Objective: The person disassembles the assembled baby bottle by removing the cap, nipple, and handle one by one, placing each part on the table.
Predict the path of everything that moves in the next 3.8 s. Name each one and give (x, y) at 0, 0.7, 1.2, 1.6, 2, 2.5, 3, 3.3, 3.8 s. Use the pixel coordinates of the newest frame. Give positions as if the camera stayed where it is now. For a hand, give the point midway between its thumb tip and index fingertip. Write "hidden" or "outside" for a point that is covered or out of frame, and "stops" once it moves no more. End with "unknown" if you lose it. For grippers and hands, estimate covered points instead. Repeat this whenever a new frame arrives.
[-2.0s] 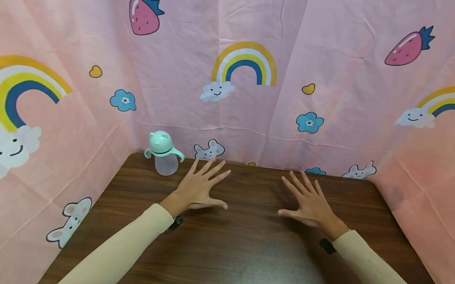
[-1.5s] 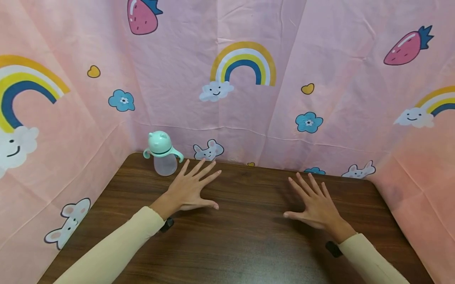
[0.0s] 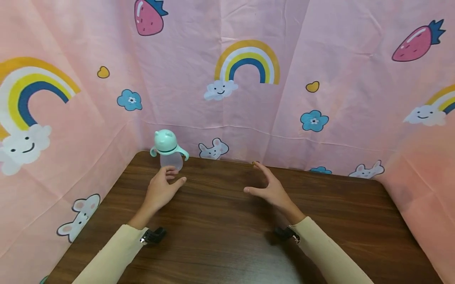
clear baby bottle with mint handles and teal nipple collar: (170, 158) (170, 159) (169, 158) (170, 158) (170, 158) (173, 159) (181, 160) (189, 160) (204, 163)
mint green bottle cap with ears: (165, 139) (165, 140) (165, 140) (166, 139) (166, 139) (169, 141) (180, 140) (189, 140) (205, 141)
left hand: (172, 172) (158, 165) (162, 164) (163, 161) (163, 160) (166, 161) (174, 163) (182, 164) (194, 166)
right hand: (242, 174) (212, 163) (193, 160) (186, 160) (183, 158) (183, 159) (193, 162) (201, 162) (216, 162)

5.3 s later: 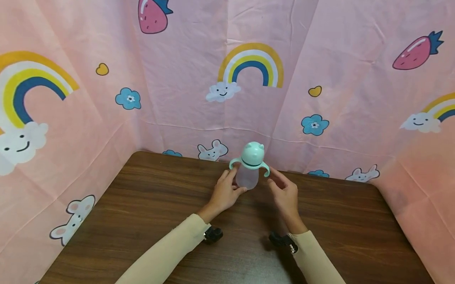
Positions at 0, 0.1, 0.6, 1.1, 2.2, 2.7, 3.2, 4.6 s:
clear baby bottle with mint handles and teal nipple collar: (248, 174) (250, 175) (259, 179) stops
mint green bottle cap with ears: (253, 152) (256, 154) (265, 159) (265, 164) stops
left hand: (236, 175) (238, 177) (245, 180) (247, 182) (242, 186) (241, 184) (240, 182) (253, 168)
right hand: (262, 173) (264, 175) (272, 179) (273, 181) (274, 179) (273, 175) (274, 171) (258, 162)

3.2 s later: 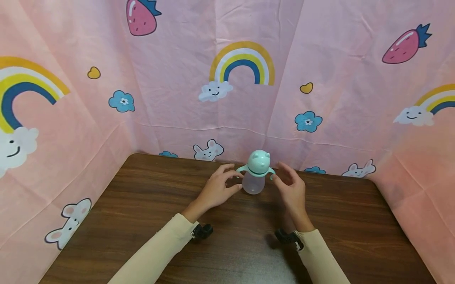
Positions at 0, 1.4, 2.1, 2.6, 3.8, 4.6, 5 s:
left hand: (235, 181) (248, 167) (247, 168) (247, 171) stops
right hand: (269, 169) (253, 160) (252, 162) (252, 165) (252, 165) (252, 160) (250, 160)

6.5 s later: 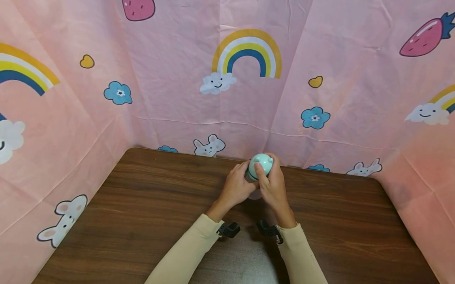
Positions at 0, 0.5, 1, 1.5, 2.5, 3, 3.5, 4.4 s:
right hand: (253, 158) (251, 160) (252, 159) (251, 158) (252, 158) (252, 159) (257, 168) (256, 168)

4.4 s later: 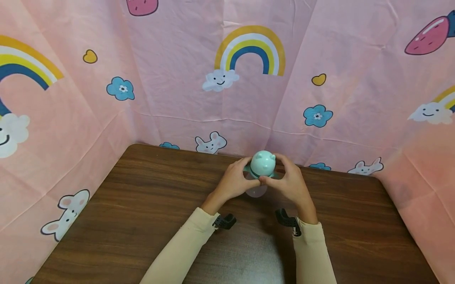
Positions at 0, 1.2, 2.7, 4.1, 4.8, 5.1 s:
mint green bottle cap with ears: (263, 163) (263, 163) (264, 161) (268, 156) (276, 154) (279, 153)
right hand: (258, 166) (256, 165) (257, 163) (263, 159) (270, 156) (272, 156)

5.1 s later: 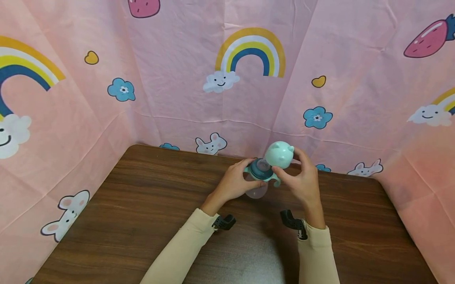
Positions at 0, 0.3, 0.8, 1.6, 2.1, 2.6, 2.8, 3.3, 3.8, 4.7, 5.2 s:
mint green bottle cap with ears: (279, 155) (282, 154) (290, 154) (302, 156) (306, 159) (306, 163) (307, 164) (306, 169) (304, 172) (304, 179) (303, 180)
right hand: (273, 157) (276, 157) (284, 157) (295, 158) (299, 160) (300, 164) (300, 166) (300, 171) (299, 171) (299, 179) (297, 180)

